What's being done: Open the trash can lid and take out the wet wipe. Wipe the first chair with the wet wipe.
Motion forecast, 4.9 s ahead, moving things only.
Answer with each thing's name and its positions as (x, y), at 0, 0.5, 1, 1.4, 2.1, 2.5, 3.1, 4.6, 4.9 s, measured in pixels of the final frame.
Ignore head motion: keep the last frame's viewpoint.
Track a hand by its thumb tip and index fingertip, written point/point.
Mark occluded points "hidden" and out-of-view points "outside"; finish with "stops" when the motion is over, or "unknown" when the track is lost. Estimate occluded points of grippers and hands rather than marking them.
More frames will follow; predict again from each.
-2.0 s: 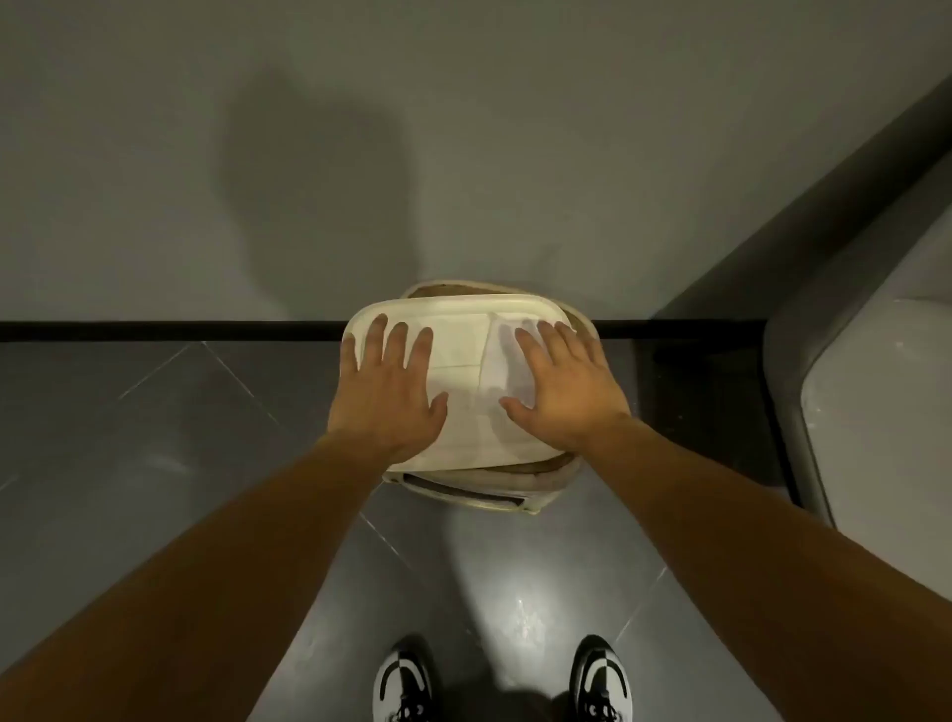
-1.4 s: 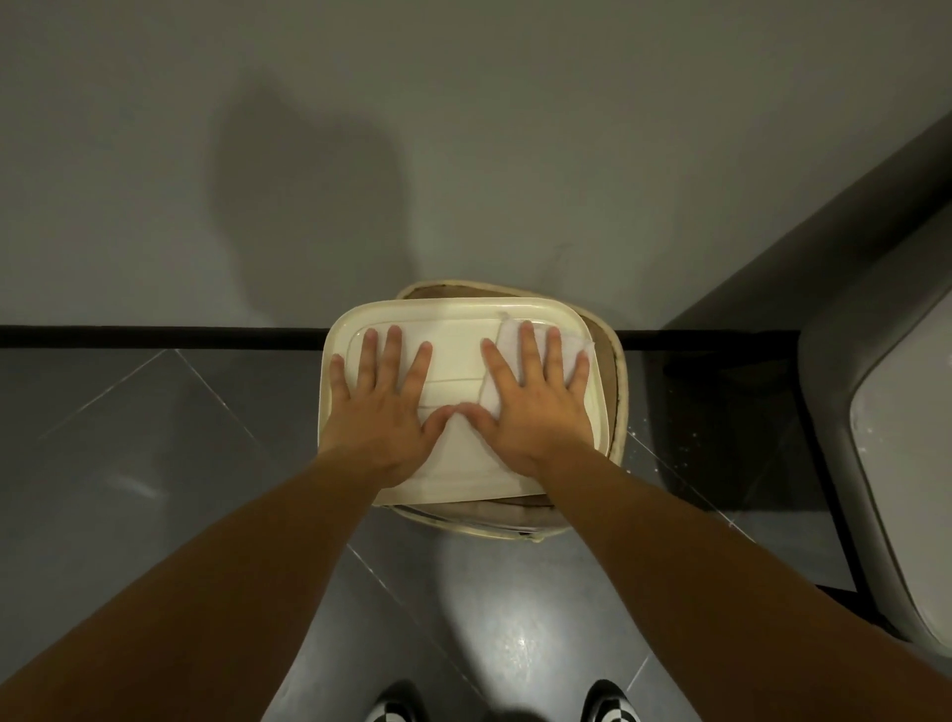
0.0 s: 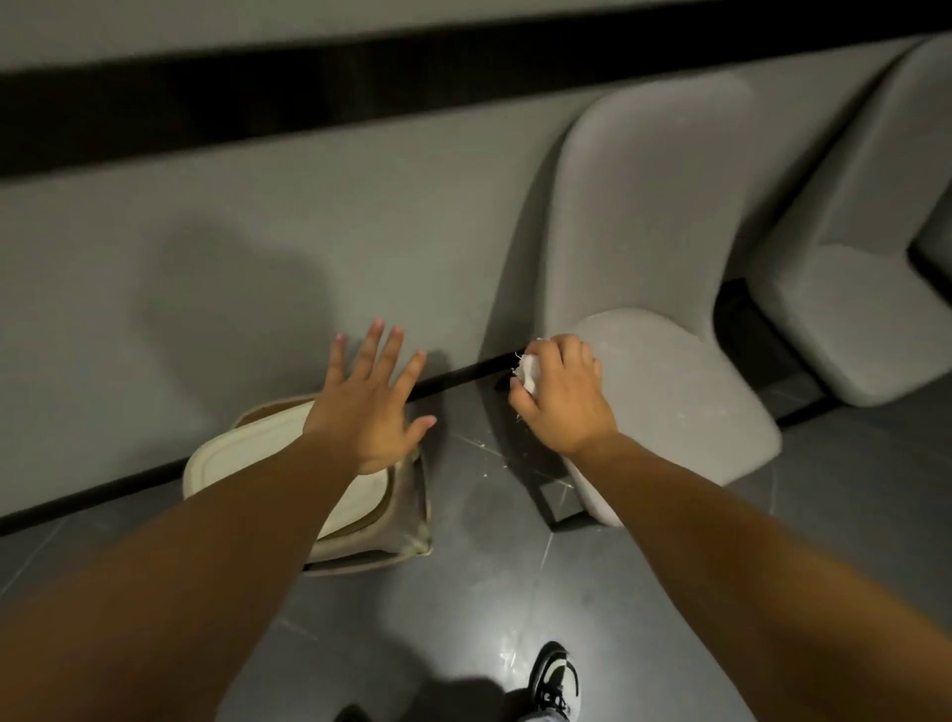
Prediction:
white wet wipe: (528, 371) (772, 323) (832, 298) (785, 292) (785, 309) (704, 333) (619, 345) (627, 321) (583, 344)
left hand: (433, 410)/(417, 345) (702, 359)/(681, 284) (735, 348)/(710, 289) (678, 334)/(655, 285) (733, 377)/(678, 338) (673, 401)/(624, 364) (580, 390)/(536, 373) (553, 366)/(537, 381) (554, 366)/(540, 383)
right hand: (519, 379)/(532, 356) (762, 328)/(771, 311) (826, 300)/(832, 284) (779, 290)/(785, 280) (785, 317)/(778, 301) (704, 341)/(697, 324) (593, 364)/(592, 336) (602, 322)/(620, 306) (569, 353)/(559, 340)

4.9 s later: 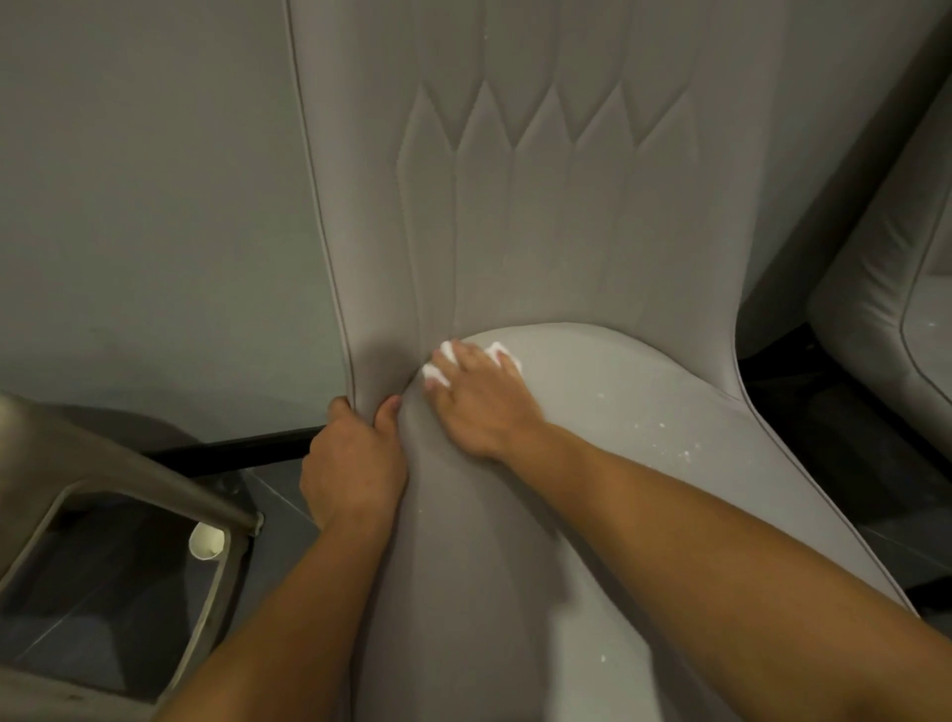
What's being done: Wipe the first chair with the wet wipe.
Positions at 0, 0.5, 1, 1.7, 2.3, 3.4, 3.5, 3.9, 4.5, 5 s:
white wet wipe: (469, 365) (528, 357) (480, 414) (600, 351) (457, 545) (440, 458) (422, 544) (387, 485) (399, 507) (548, 552)
left hand: (389, 393)/(360, 425) (389, 394)/(362, 426) (389, 393)/(364, 425) (390, 395)/(355, 427) (396, 429)/(360, 444) (402, 166)/(299, 142) (396, 164)/(305, 146) (387, 161)/(326, 163) (388, 160)/(323, 158) (389, 165)/(329, 168)
right hand: (431, 375)/(431, 357) (474, 374)/(499, 330) (434, 488)/(424, 405) (568, 371)/(576, 332) (405, 655)/(398, 527) (383, 521)/(391, 429) (364, 663)/(351, 525) (310, 573)/(319, 479) (328, 603)/(325, 501) (498, 647)/(486, 525)

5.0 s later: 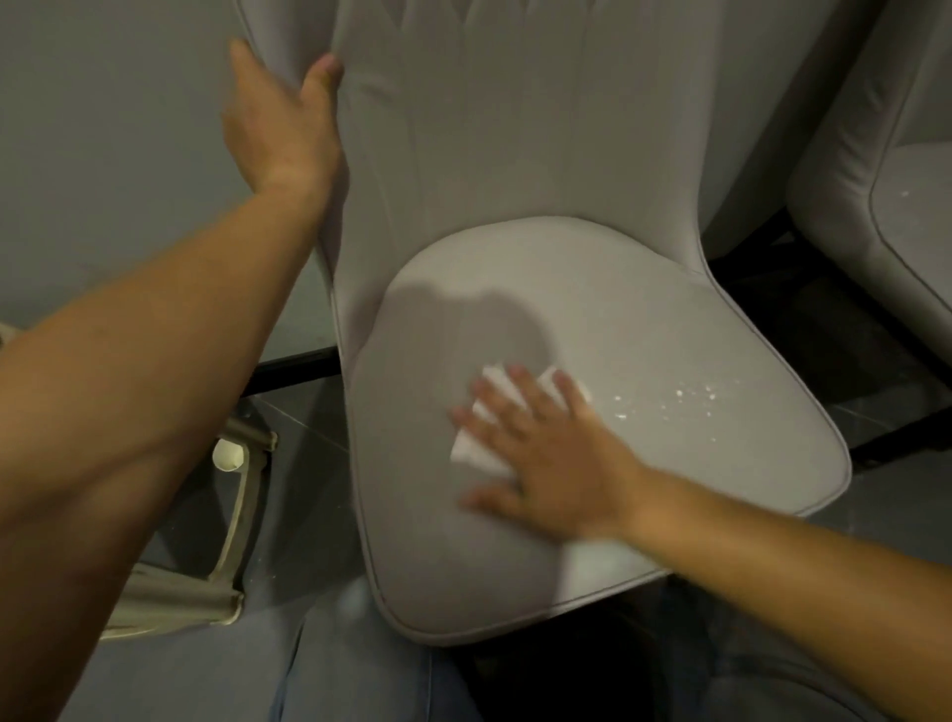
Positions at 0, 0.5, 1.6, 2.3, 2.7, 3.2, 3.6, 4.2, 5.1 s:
white wet wipe: (510, 417) (599, 378) (743, 416) (723, 428) (648, 486) (720, 314) (612, 269) outside outside
left hand: (326, 53)/(269, 63) (388, 211)/(310, 202) (475, 327)/(449, 268) (504, 354)/(488, 297) (498, 349)/(483, 296) (389, 212)/(293, 125) (362, 178)/(259, 130) (329, 184)/(286, 186) (341, 190)/(297, 188)
right hand: (466, 489)/(458, 402) (545, 441)/(547, 353) (697, 467)/(690, 384) (663, 487)/(656, 391) (601, 555)/(597, 460) (651, 334)/(672, 282) (576, 280)/(567, 256) outside outside

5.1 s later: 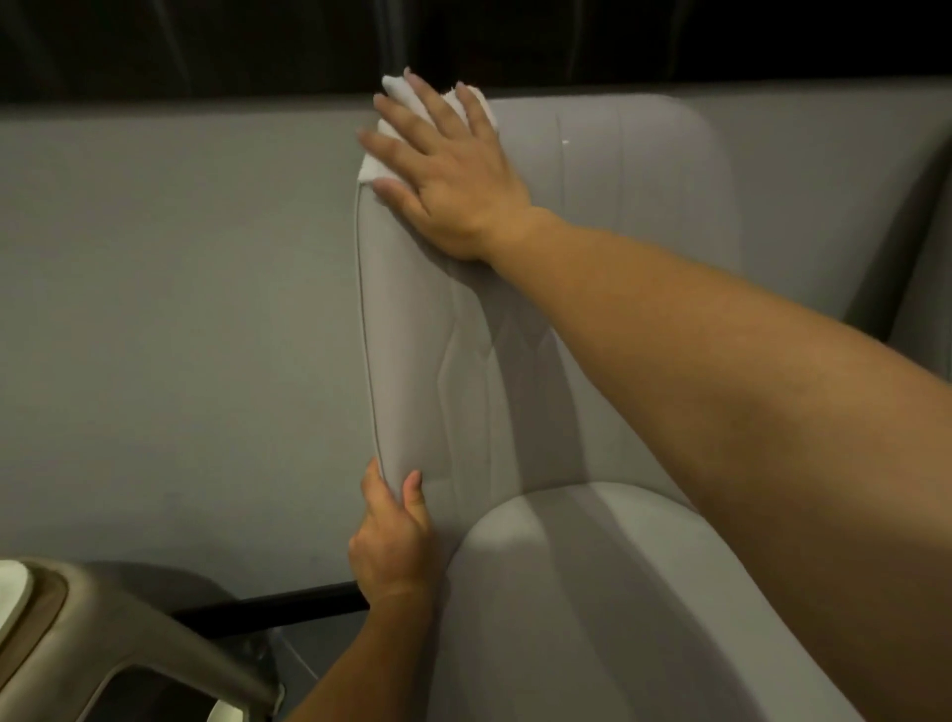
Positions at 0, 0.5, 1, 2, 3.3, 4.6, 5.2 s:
white wet wipe: (421, 130) (666, 131) (369, 239) (448, 310) (475, 466) (650, 592) outside
left hand: (413, 476)/(374, 466) (414, 477)/(375, 468) (418, 474)/(371, 454) (413, 477)/(371, 461) (403, 476)/(366, 460) (417, 507)/(363, 478) (946, 320)/(756, 231)
right hand: (378, 177)/(369, 129) (602, 132)/(640, 91) (335, 342)/(318, 282) (403, 372)/(410, 296) (444, 484)/(471, 440) (638, 603)/(636, 582) outside

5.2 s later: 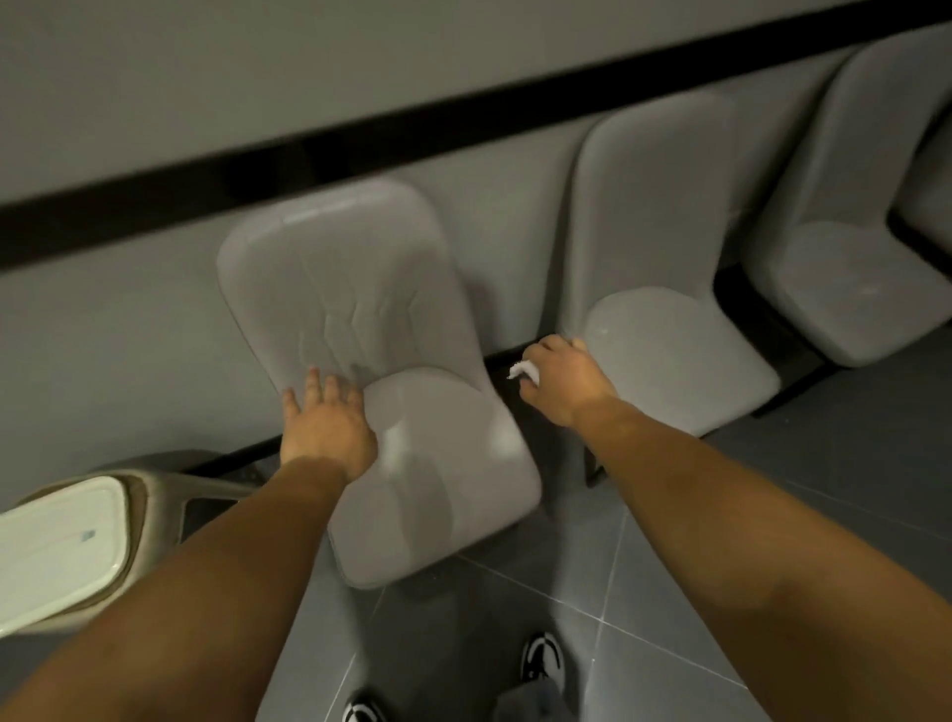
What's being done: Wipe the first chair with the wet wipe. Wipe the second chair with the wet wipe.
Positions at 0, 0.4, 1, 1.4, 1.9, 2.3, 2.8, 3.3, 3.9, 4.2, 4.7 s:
white wet wipe: (525, 371) (753, 281) (911, 249) (936, 244) (913, 221) (783, 270) (657, 324) (625, 320) (610, 337) (605, 338) (591, 333)
left hand: (364, 418)/(352, 376) (611, 287)/(590, 217) (675, 264)/(654, 220) (724, 243)/(702, 218) (815, 257)/(773, 225) (708, 307)/(664, 283) (628, 318)/(589, 295) (606, 280)/(559, 270) (577, 273)/(547, 276) (574, 273)/(552, 280) (574, 273)/(559, 283)
right hand: (521, 377)/(525, 362) (764, 283)/(756, 269) (913, 253)/(909, 245) (940, 245)/(930, 242) (921, 223)/(903, 217) (785, 274)/(773, 261) (657, 327)/(649, 317) (612, 336)/(609, 312) (604, 362)/(591, 332) (599, 357)/(585, 335) (583, 352)/(576, 327)

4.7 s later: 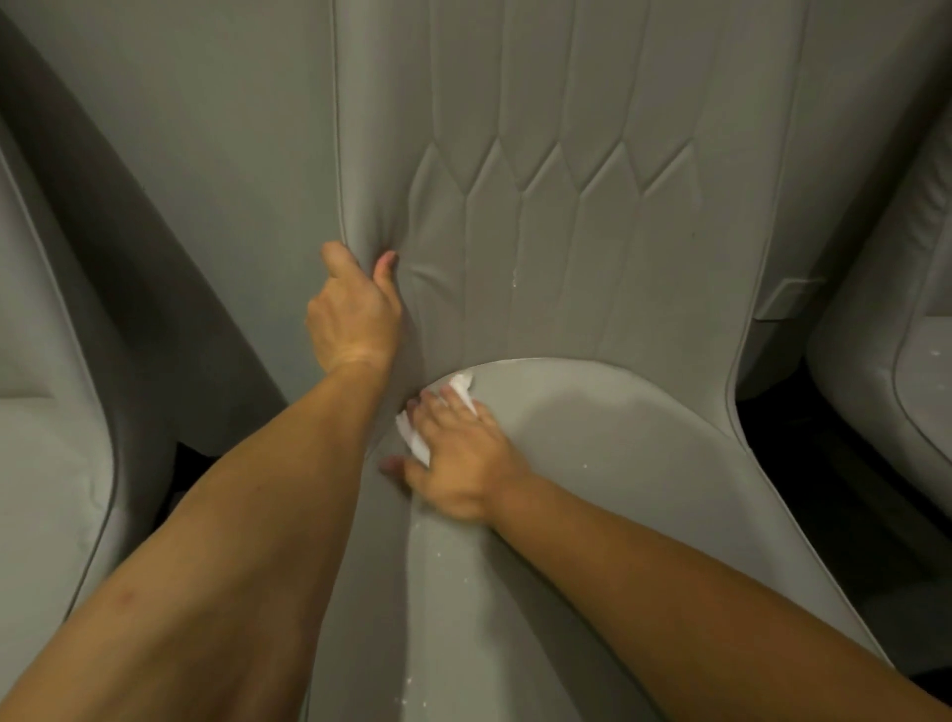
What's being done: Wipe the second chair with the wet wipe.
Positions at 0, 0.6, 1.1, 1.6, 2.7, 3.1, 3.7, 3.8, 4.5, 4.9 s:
white wet wipe: (436, 412) (547, 373) (453, 393) (535, 375) (473, 377) (417, 425) (489, 436) (487, 421) (517, 505) (489, 636)
left hand: (383, 248)/(350, 267) (384, 257)/(347, 276) (383, 257)/(343, 272) (382, 257)/(342, 274) (382, 257)/(339, 267) (379, 256)/(342, 271) (382, 254)/(337, 262) (381, 255)/(336, 259) (379, 258)/(321, 243) (380, 258)/(318, 243)
right hand: (392, 450)/(413, 395) (519, 382)/(546, 359) (408, 416)/(433, 407) (510, 395)/(515, 363) (414, 410)/(455, 378) (376, 484)/(399, 417) (445, 487)/(461, 423) (431, 467)/(462, 412) (461, 570)/(484, 476) outside/(441, 614)

